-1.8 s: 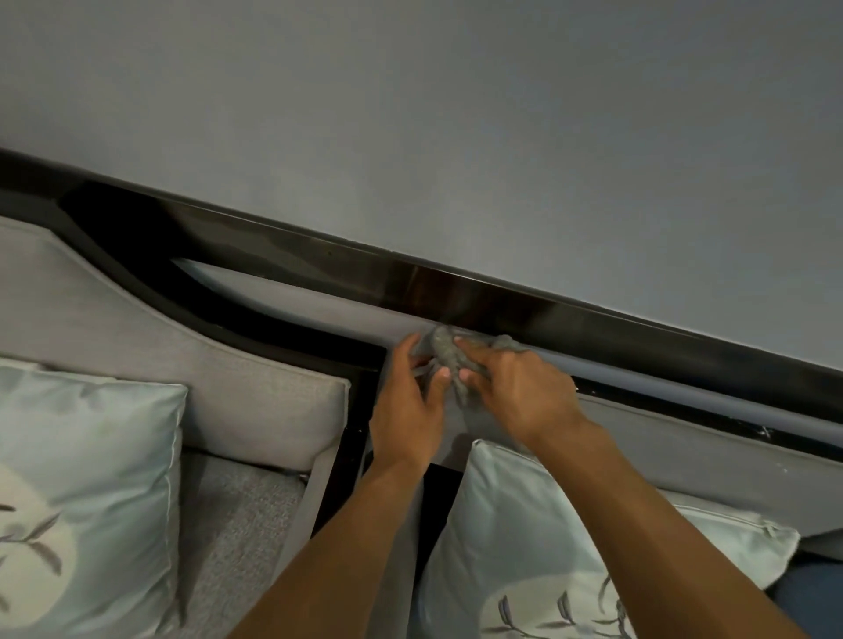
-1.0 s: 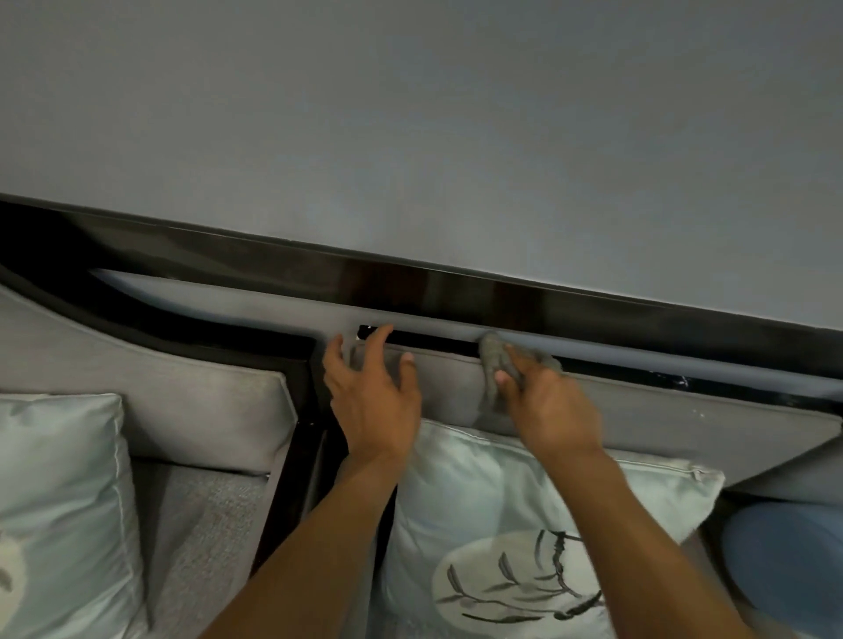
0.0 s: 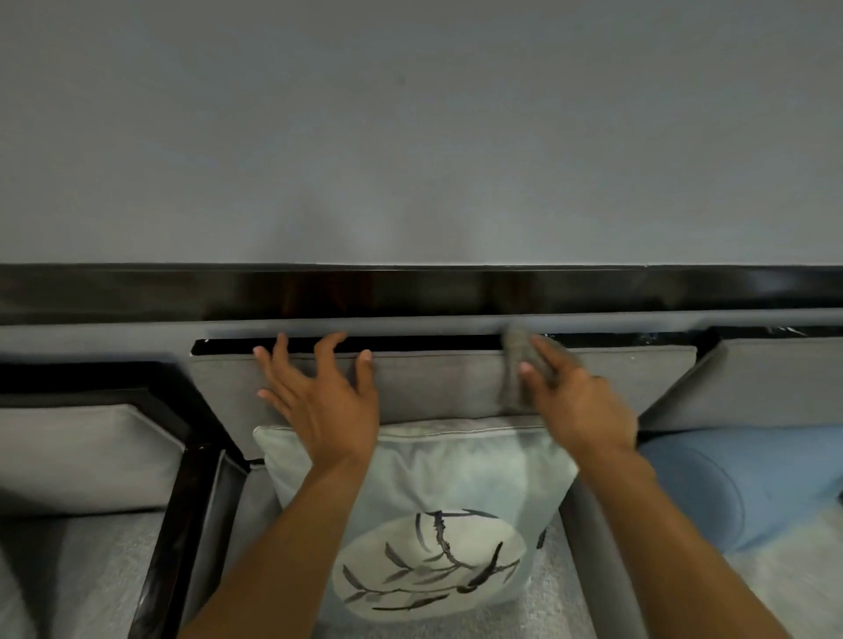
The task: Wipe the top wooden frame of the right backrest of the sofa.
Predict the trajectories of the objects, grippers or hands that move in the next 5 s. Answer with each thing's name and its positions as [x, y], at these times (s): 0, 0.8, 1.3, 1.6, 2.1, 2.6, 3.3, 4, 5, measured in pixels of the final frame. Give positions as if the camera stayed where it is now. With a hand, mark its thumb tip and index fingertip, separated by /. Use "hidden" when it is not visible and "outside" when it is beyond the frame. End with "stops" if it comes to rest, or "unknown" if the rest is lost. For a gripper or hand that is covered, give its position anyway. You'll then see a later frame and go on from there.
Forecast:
grey cleaning cloth: [524, 362] [517, 348] [527, 357] [584, 359] [630, 352] [637, 355] [682, 356] [682, 360] [606, 426]
left hand: [365, 355]/[345, 343] [504, 363]/[489, 339] [504, 374]/[480, 333] [507, 370]/[486, 337] [583, 356]/[557, 323] [586, 356]/[564, 323] [588, 357]/[566, 322] [583, 363]/[564, 332] [575, 363]/[556, 333]
right hand: [522, 362]/[537, 337] [517, 355]/[522, 332] [535, 356]/[534, 331] [580, 359]/[584, 332] [627, 354]/[629, 329] [636, 359]/[641, 330] [678, 365]/[693, 337] [674, 360]/[698, 352] [606, 420]/[603, 429]

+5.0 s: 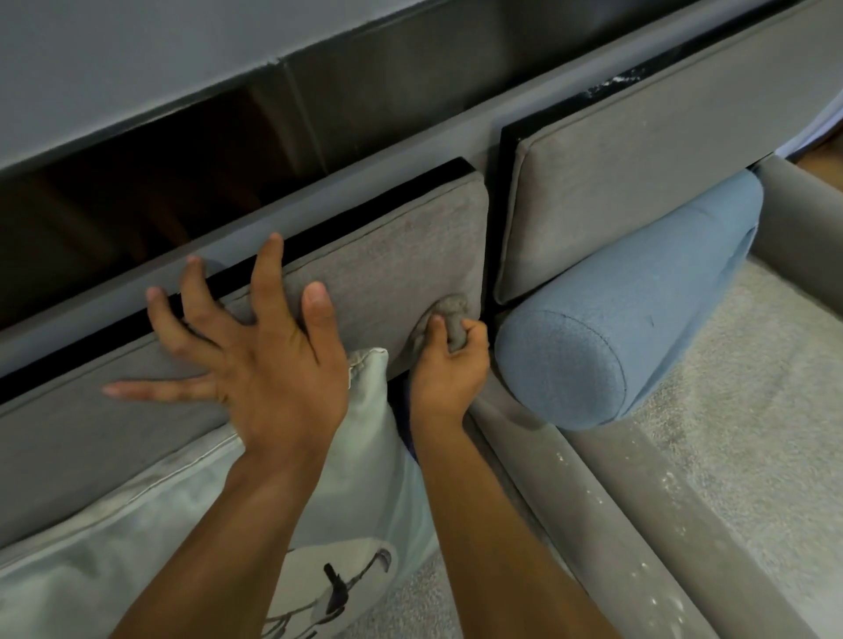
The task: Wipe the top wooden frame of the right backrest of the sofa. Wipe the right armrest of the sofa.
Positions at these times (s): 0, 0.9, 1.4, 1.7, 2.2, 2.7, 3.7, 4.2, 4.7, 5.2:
grey cleaning cloth: [444, 325] [372, 334] [282, 378] [318, 362] [378, 319] [441, 303] [559, 460] [564, 463] [602, 531] [657, 603]
pale green pillow with bird print: [270, 527] [270, 527] outside outside [148, 619] [212, 589] [294, 503] stops
left hand: [303, 285]/[269, 248] [312, 399]/[205, 341] [202, 484]/[54, 493] [215, 429]/[29, 462] [236, 430]/[67, 459] [323, 410]/[204, 392] [526, 433]/[511, 397] [531, 441]/[521, 409] [540, 449]/[524, 412] [624, 549]/[601, 495]
right hand: [439, 319]/[443, 332] [352, 331]/[370, 356] [264, 365]/[291, 384] [306, 360]/[320, 376] [360, 318]/[372, 327] [430, 305]/[442, 316] [557, 488]/[564, 472] [568, 492]/[575, 473] [599, 590]/[602, 532] outside/[651, 590]

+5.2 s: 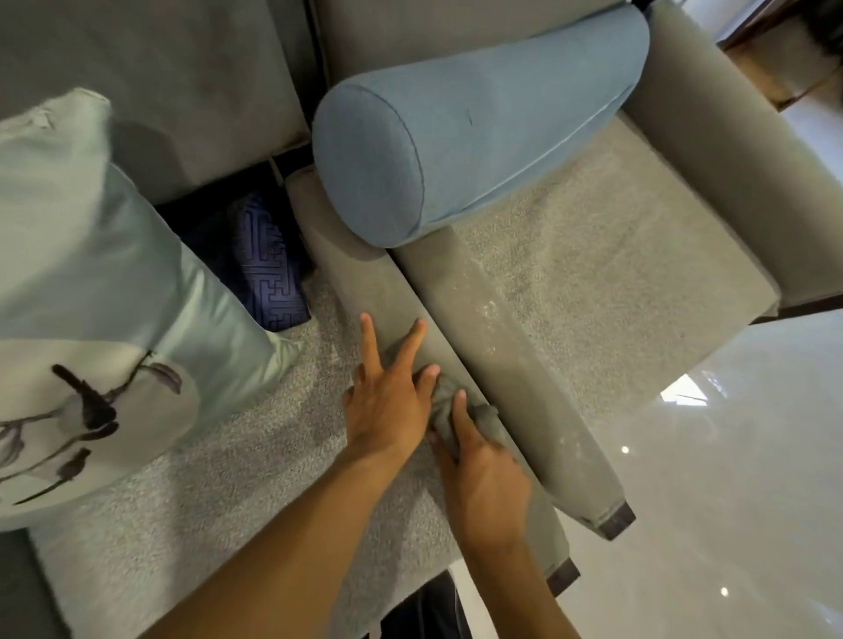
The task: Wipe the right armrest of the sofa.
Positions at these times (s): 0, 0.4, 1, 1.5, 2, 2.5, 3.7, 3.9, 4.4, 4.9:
grey cleaning cloth: [458, 410] [498, 442] [520, 500] [540, 539] [445, 409] [358, 289] [459, 410] [532, 530] [362, 456] [312, 351]
left hand: [434, 366]/[421, 320] [433, 365]/[420, 321] [432, 366]/[419, 322] [438, 387]/[421, 337] [376, 364]/[371, 326] [319, 277]/[314, 247] [423, 399]/[404, 357] [456, 436]/[430, 387] [324, 515]/[299, 472] [302, 489]/[273, 456]
right hand: [431, 444]/[456, 400] [488, 441]/[504, 404] [490, 516]/[517, 468] [508, 568]/[535, 507] [434, 459]/[441, 389] [344, 319]/[370, 266] [436, 438]/[467, 378] [497, 561]/[525, 486] [343, 483]/[363, 427] [301, 366]/[311, 337]

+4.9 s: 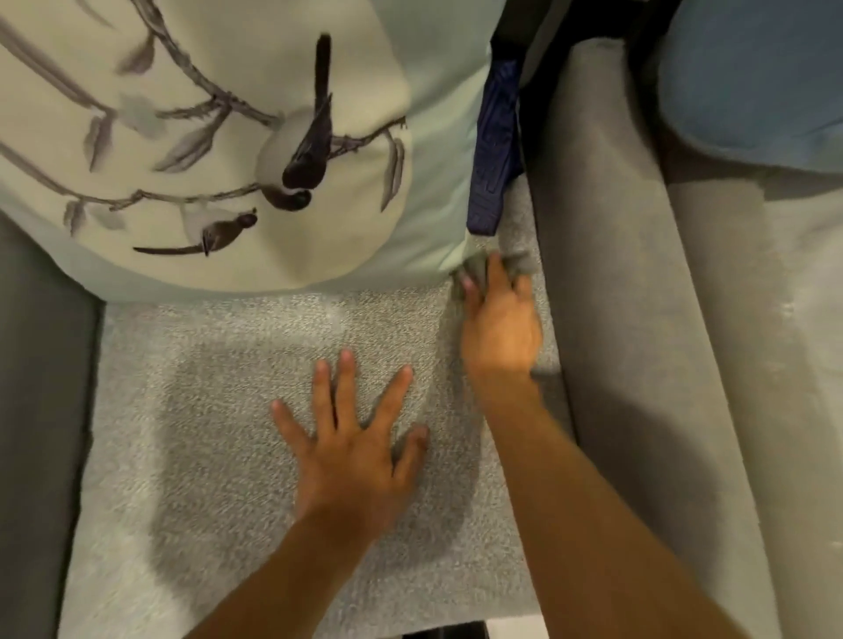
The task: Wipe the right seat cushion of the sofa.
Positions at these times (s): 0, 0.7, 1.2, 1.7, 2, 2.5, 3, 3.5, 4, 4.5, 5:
grey cleaning cloth: [490, 269] [493, 308] [522, 418] [412, 362] [398, 461] [348, 462] [283, 436] [272, 487] [241, 344] [153, 479] [149, 399]
left hand: [417, 420]/[401, 363] [420, 423]/[400, 361] [385, 464]/[372, 397] [330, 446]/[316, 388] [310, 445]/[276, 380] [299, 450]/[271, 382] [224, 497]/[191, 429] [212, 518]/[172, 451] [207, 516]/[172, 450] [124, 536]/[130, 479] [156, 519]/[127, 464]
right hand: [472, 280]/[494, 254] [490, 326]/[507, 303] [518, 443]/[533, 407] [414, 374]/[424, 339] [388, 494]/[402, 438] [341, 491]/[352, 444] [275, 456]/[285, 416] [272, 504]/[278, 464] [248, 351]/[260, 335] [172, 468]/[166, 455] [157, 404]/[165, 384]

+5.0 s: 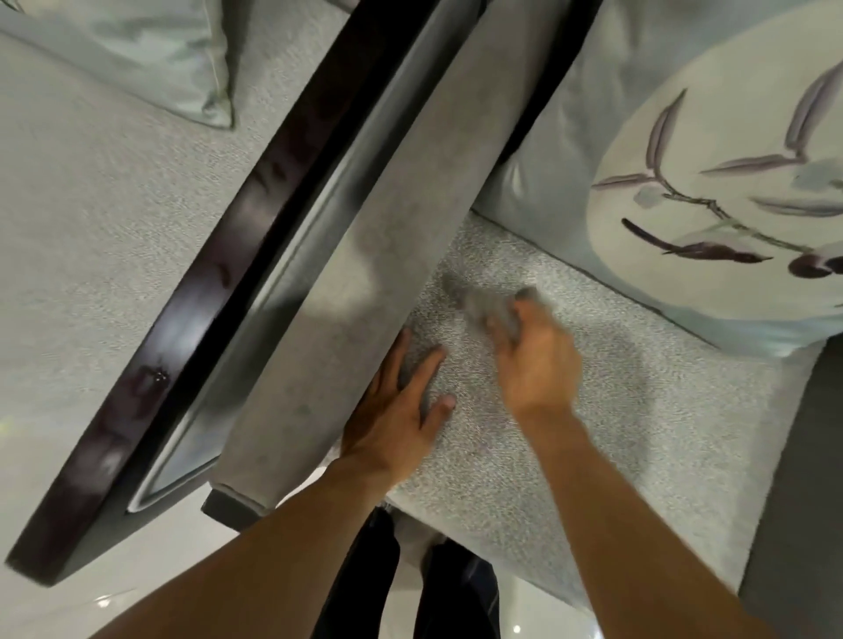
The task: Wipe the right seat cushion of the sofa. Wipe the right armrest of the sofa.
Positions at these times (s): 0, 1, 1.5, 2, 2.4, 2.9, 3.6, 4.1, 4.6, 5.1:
grey cleaning cloth: [490, 310] [610, 511] outside outside outside outside outside outside outside outside
left hand: [450, 394]/[439, 341] [488, 439]/[472, 380] outside outside outside outside outside outside outside outside
right hand: [498, 318]/[506, 306] [604, 536]/[620, 509] outside outside outside outside outside outside outside outside

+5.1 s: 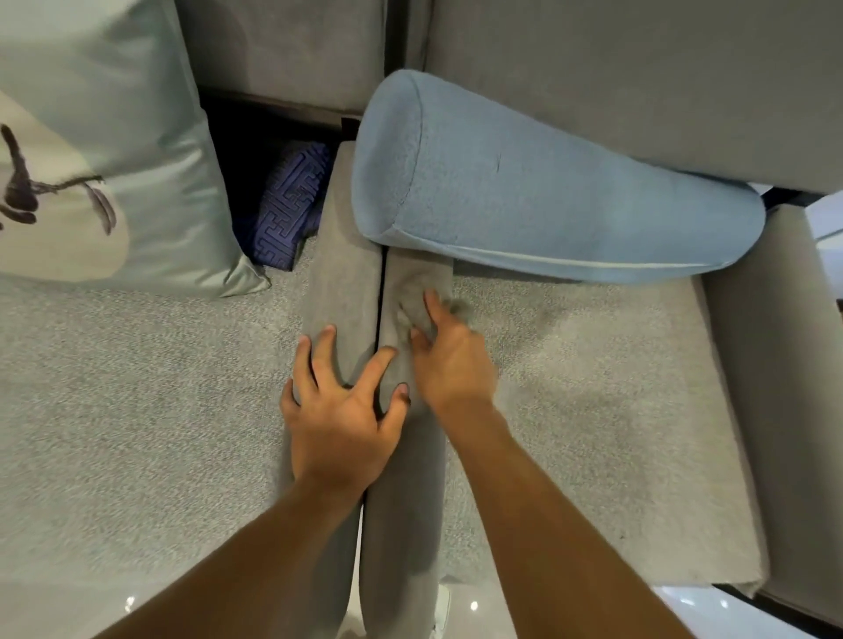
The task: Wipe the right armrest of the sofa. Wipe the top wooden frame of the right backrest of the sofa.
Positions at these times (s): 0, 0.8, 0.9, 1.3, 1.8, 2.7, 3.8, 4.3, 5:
grey cleaning cloth: [421, 307] [421, 285] [419, 319] [421, 316] [435, 365] [392, 590] [418, 288] [419, 284] outside
left hand: [395, 389]/[379, 355] [397, 394]/[383, 358] [396, 394]/[381, 358] [397, 393]/[380, 356] [389, 383]/[382, 350] [352, 476]/[359, 435] [378, 264]/[369, 238] [382, 256]/[374, 239] outside
right hand: [416, 324]/[427, 284] [410, 311]/[431, 269] [411, 345]/[431, 295] [410, 340]/[434, 293] [420, 394]/[443, 341] [351, 612]/[384, 541] [398, 303]/[428, 257] [398, 302]/[416, 255] outside

